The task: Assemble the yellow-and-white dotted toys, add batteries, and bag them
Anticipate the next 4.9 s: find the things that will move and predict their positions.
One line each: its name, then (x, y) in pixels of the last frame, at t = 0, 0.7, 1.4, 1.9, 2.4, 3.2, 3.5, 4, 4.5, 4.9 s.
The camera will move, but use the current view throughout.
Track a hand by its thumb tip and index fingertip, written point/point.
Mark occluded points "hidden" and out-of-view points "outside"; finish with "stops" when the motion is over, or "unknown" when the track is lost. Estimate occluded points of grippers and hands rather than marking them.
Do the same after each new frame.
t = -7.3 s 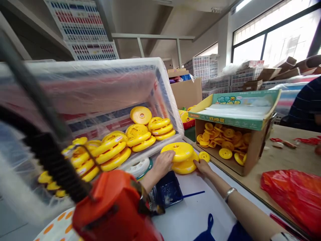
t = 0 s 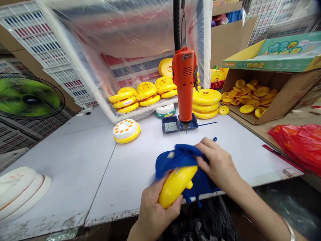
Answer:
yellow round toy base: (177, 185) (166, 176) hidden hidden (179, 172) (179, 181) (179, 182) (176, 191) (168, 193) (170, 199)
blue wiping cloth: (187, 155) (236, 152) stops
white cleaning sponge: outside outside outside (308, 160) (242, 165) (201, 159) (196, 182) (195, 181) (185, 158) (185, 161)
left hand: (178, 196)/(176, 181) (164, 187)/(159, 170) unknown
right hand: (197, 162)/(190, 162) (276, 172)/(271, 160) (269, 194)/(264, 197) unknown

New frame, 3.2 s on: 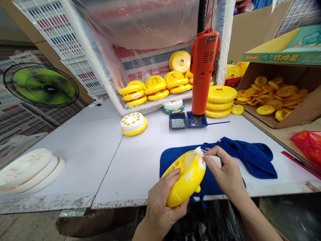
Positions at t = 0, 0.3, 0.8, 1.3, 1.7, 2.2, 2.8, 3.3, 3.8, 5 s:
yellow round toy base: (185, 177) (185, 178) (180, 188) (172, 188) (174, 194) (169, 175) (163, 171) (165, 180) (171, 182) (168, 175)
white cleaning sponge: (210, 158) (204, 181) (202, 180) (192, 155) (192, 158) (194, 165) (204, 172) (190, 189) (197, 164) (217, 157)
left hand: (183, 194)/(182, 177) (189, 198)/(189, 181) (179, 211)/(176, 195) (168, 209)/(163, 194) (168, 220)/(164, 202) (158, 196)/(156, 179) (148, 177)/(146, 167) (146, 181)/(142, 168) (149, 183)/(143, 168) (152, 186)/(145, 173)
right hand: (204, 162)/(205, 165) (204, 182)/(200, 180) (201, 168)/(200, 171) (191, 159)/(189, 162) (189, 157)/(189, 161) (192, 164)/(191, 164) (205, 170)/(202, 174) (192, 177)/(192, 181) (195, 173)/(197, 178) (215, 156)/(210, 150)

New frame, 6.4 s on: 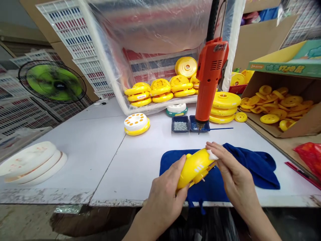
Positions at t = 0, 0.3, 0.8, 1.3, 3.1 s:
yellow round toy base: (196, 169) (202, 163) (202, 161) (199, 162) (177, 166)
blue wiping cloth: (253, 164) (253, 164) (253, 164) (253, 164) (207, 171)
white cleaning sponge: (213, 155) (213, 152) (215, 148) (215, 147) hidden
left hand: (183, 183)/(187, 157) (193, 174)/(196, 148) (200, 170)/(196, 151) (198, 168)/(195, 154) (176, 173)/(170, 161)
right hand: (210, 166)/(199, 153) (213, 163)/(202, 151) (214, 157)/(205, 144) (218, 154)/(206, 144) (214, 188)/(218, 182)

